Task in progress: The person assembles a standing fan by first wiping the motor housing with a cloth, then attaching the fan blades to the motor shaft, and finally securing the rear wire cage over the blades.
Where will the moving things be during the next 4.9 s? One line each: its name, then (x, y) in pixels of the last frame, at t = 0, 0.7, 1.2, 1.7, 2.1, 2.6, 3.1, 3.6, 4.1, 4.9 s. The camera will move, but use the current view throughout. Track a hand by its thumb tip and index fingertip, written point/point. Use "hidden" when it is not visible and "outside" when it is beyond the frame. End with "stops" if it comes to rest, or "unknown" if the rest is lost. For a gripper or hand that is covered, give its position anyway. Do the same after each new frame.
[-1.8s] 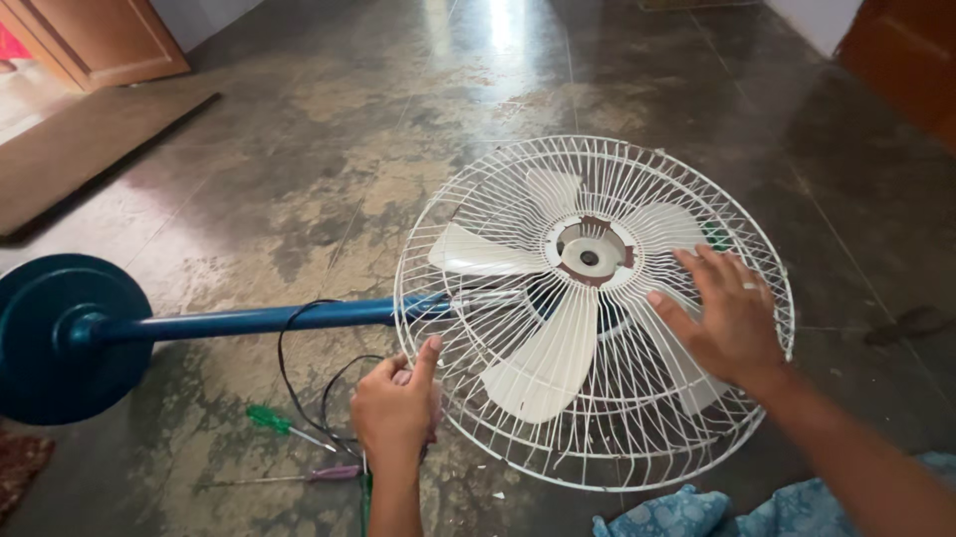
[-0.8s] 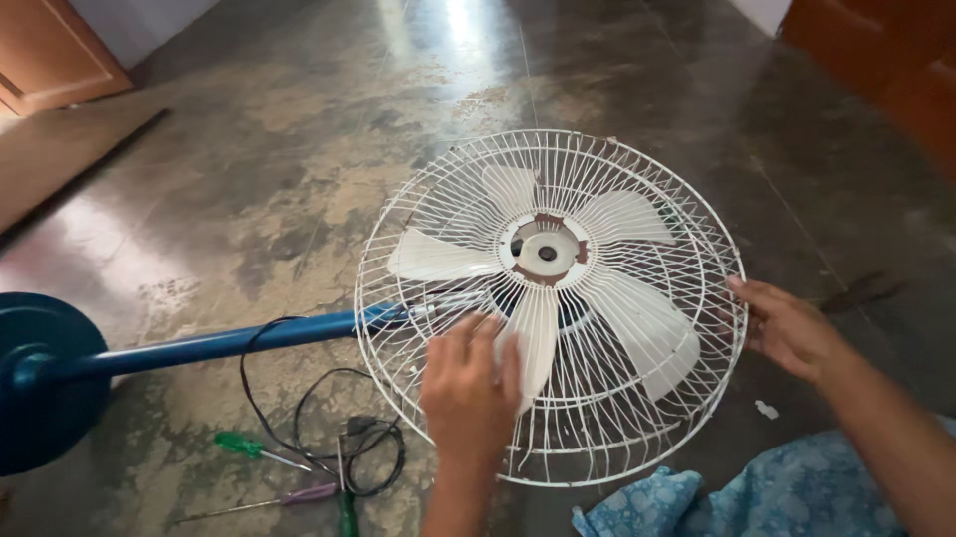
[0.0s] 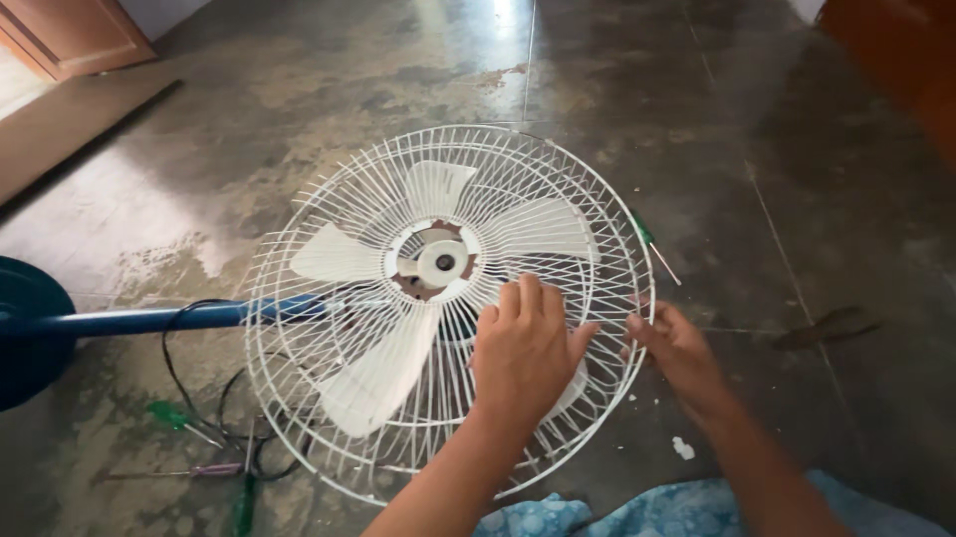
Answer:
white wire front fan guard: (439, 286) (441, 297) (444, 288) (450, 291) (440, 281) (446, 287) (450, 292) (431, 292) (402, 286) (397, 290)
pink cloth: hidden hidden hidden hidden hidden hidden hidden hidden (177, 405) (203, 417)
left hand: (596, 330)/(548, 303) (641, 360)/(588, 315) (655, 382)/(614, 315) (659, 367)/(617, 300) (645, 352)/(601, 286) (656, 351)/(613, 288) (630, 289)/(600, 287) (477, 265)/(469, 271) (175, 368)/(175, 364) (250, 331)/(240, 328)
right hand: (636, 321)/(629, 305) (651, 315)/(638, 308) (657, 309)/(642, 299) (667, 309)/(646, 308) (671, 309)/(646, 308) (656, 317)/(646, 308) (652, 321)/(648, 305) (578, 331)/(581, 298) (381, 321)/(404, 264) (377, 335)/(408, 288)

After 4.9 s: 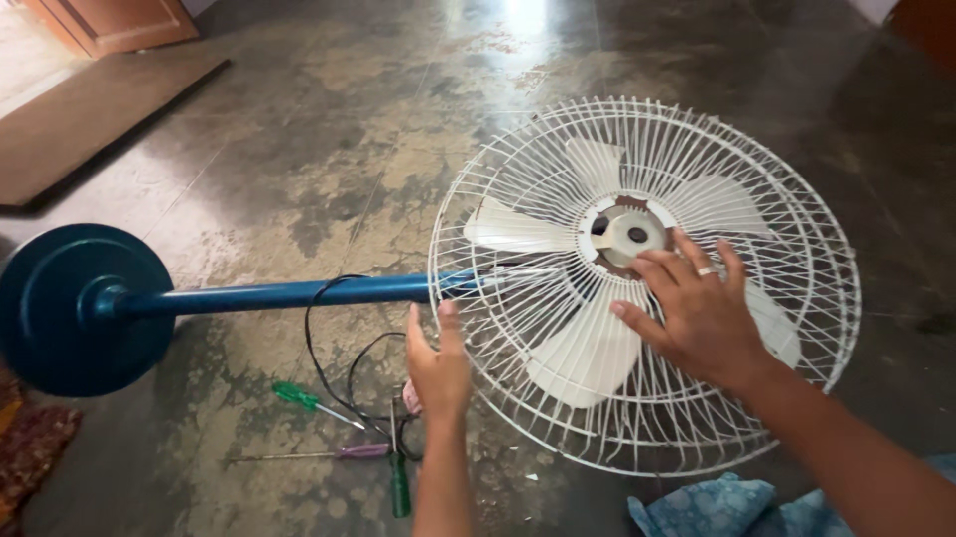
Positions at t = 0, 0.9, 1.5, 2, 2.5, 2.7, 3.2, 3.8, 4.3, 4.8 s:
white wire front fan guard: (633, 264) (648, 244) stops
left hand: (449, 305)/(415, 304) (464, 310)/(425, 288) (466, 312)/(430, 287) (470, 312)/(435, 287) (477, 314)/(436, 289) (480, 314)/(438, 288) (483, 316)/(433, 288) (463, 319)/(435, 290) (477, 324)/(434, 299) (474, 323)/(448, 299)
right hand: (617, 309)/(638, 263) (622, 278)/(661, 256) (622, 275)/(662, 253) (623, 275)/(662, 254) (617, 278)/(660, 250) (620, 277)/(663, 255) (615, 274)/(660, 256) (620, 268)/(662, 259) (607, 255)/(656, 261) (619, 253)/(664, 256)

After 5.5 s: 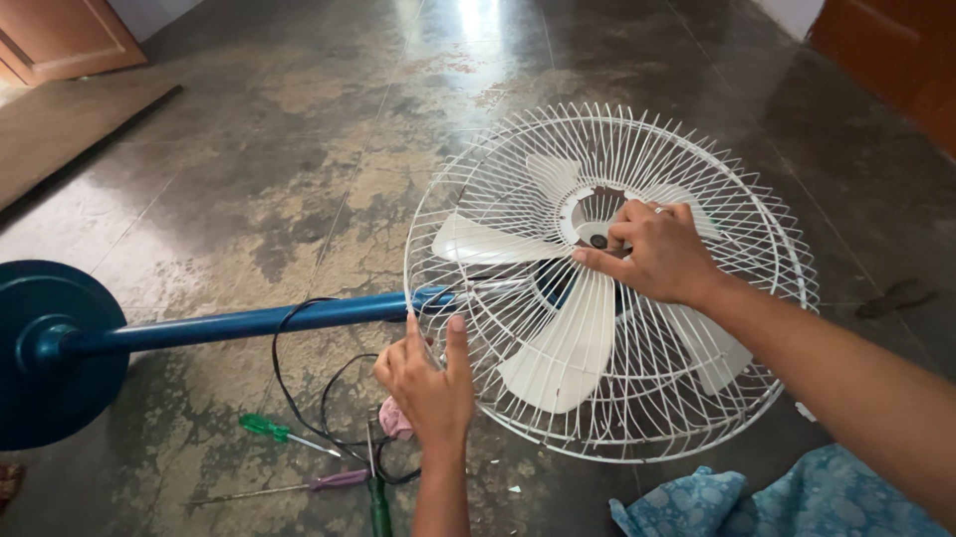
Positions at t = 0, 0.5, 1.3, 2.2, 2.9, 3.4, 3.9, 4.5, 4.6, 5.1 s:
white wire front fan guard: (606, 255) (603, 256) (605, 257) (606, 266) (591, 242) stops
left hand: (462, 323)/(410, 317) (449, 320)/(408, 319) (417, 334)/(417, 324) (419, 349)/(421, 349) (478, 365)/(445, 333) (461, 360)/(444, 317) (441, 345)/(449, 322) (446, 345)/(446, 334) (448, 346)/(437, 336) (459, 343)/(431, 322)
right hand: (579, 262)/(619, 262) (578, 265)/(619, 263) (578, 268)/(622, 269) (578, 348)/(571, 282) (552, 279)/(543, 233) (568, 422)/(541, 321) (592, 392)/(544, 339) (601, 384)/(582, 290) (620, 318)/(618, 244) (622, 261)/(641, 212)

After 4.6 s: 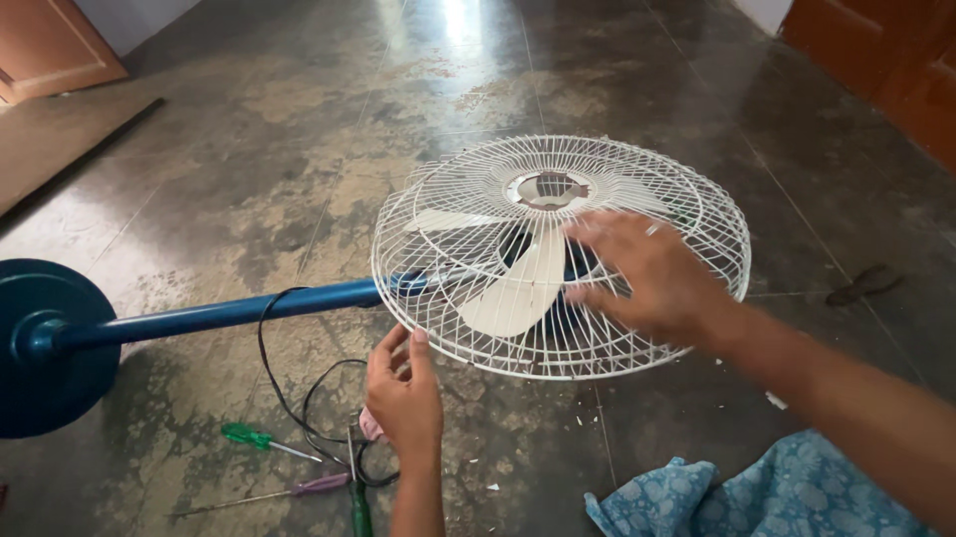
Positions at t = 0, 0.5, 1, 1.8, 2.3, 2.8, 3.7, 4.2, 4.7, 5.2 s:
white wire front fan guard: (556, 227) (551, 227) (551, 230) (565, 252) (565, 228) (565, 234) stops
left hand: (418, 335)/(408, 327) (427, 331)/(401, 313) (414, 329)/(396, 308) (417, 317)/(381, 307) (423, 309)/(381, 298) (419, 313)/(380, 302) (421, 315)/(394, 306) (427, 317)/(384, 313) stops
right hand: (573, 297)/(572, 228) (581, 247)/(600, 201) (581, 254)/(601, 210) (597, 258)/(631, 217) (602, 229)/(632, 188) (602, 232)/(629, 192) (605, 234)/(634, 193) (605, 236)/(632, 195) (760, 209)/(760, 181) (768, 232)/(746, 239)

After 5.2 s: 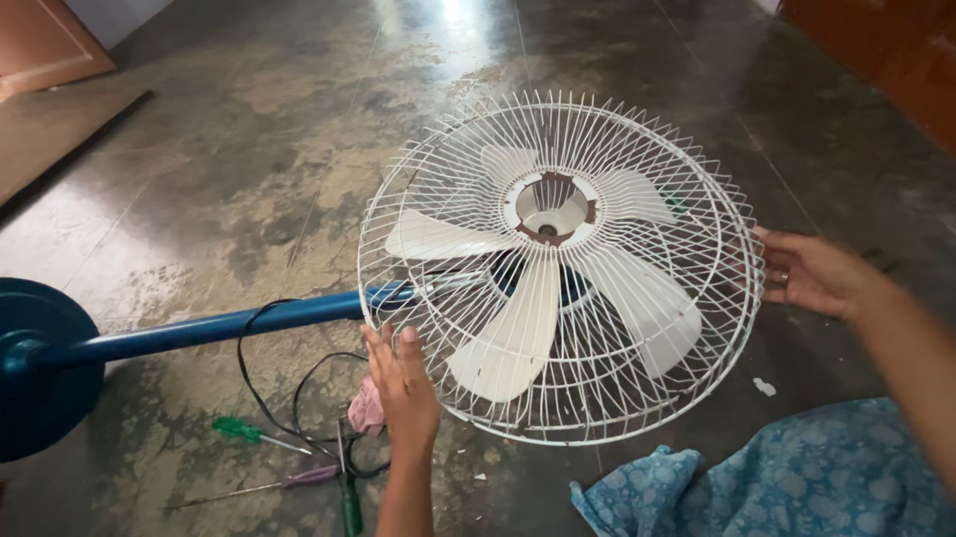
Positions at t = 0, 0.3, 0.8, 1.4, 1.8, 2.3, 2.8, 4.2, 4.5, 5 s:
white wire front fan guard: (556, 243) (557, 245) (556, 246) (553, 247) (553, 246) (549, 241) (546, 244) (546, 230) (542, 226) (537, 225)
left hand: (408, 336)/(366, 327) (413, 325)/(365, 321) (420, 331)/(370, 328) (417, 334)/(367, 327) (414, 335)/(368, 330) (383, 341)/(365, 319) (386, 353)/(314, 331) (458, 384)/(445, 344) (452, 374)/(450, 357) (440, 361)/(455, 365)
right hand: (762, 232)/(740, 238) (747, 253)/(738, 244) (742, 243)/(728, 243) (718, 193)/(717, 162) (507, 444)/(445, 335) (508, 428)/(483, 294) (511, 422)/(484, 290) (501, 372)/(502, 263) (510, 317)/(516, 276) (517, 396)/(517, 333)

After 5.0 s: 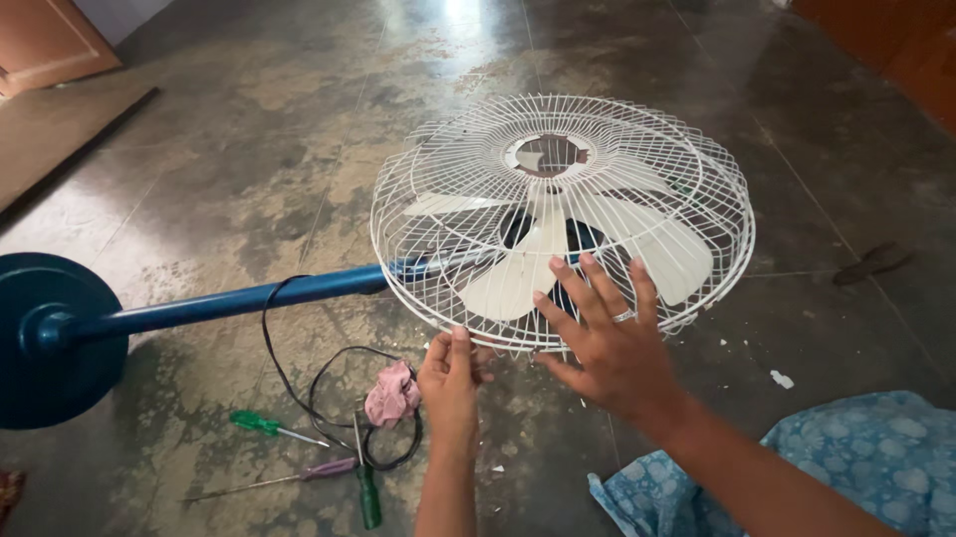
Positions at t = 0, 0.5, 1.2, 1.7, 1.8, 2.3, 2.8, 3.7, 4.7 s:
white wire front fan guard: (556, 194) (556, 197) (559, 195) (560, 196) (560, 201) (603, 194) (598, 192) (592, 224) (593, 223)
blue pedestal fan with white blades: (403, 270) (406, 271) (410, 266) (410, 268) (411, 273) (451, 256) (479, 246) (464, 267) (443, 273)
left hand: (459, 331)/(472, 336) (461, 339)/(468, 328) (464, 339)/(467, 326) (453, 336)/(434, 350) (496, 338)/(481, 339) (713, 235)/(693, 195) (777, 218)/(692, 168) (785, 231)/(744, 227) (773, 319)/(715, 229)
right hand: (536, 360)/(537, 296) (545, 361)/(544, 315) (586, 363)/(581, 319) (717, 284)/(731, 254) (711, 285)/(717, 258) (741, 306)/(725, 291) (759, 227)/(740, 210) (758, 231)/(736, 211) (749, 225)/(731, 207)

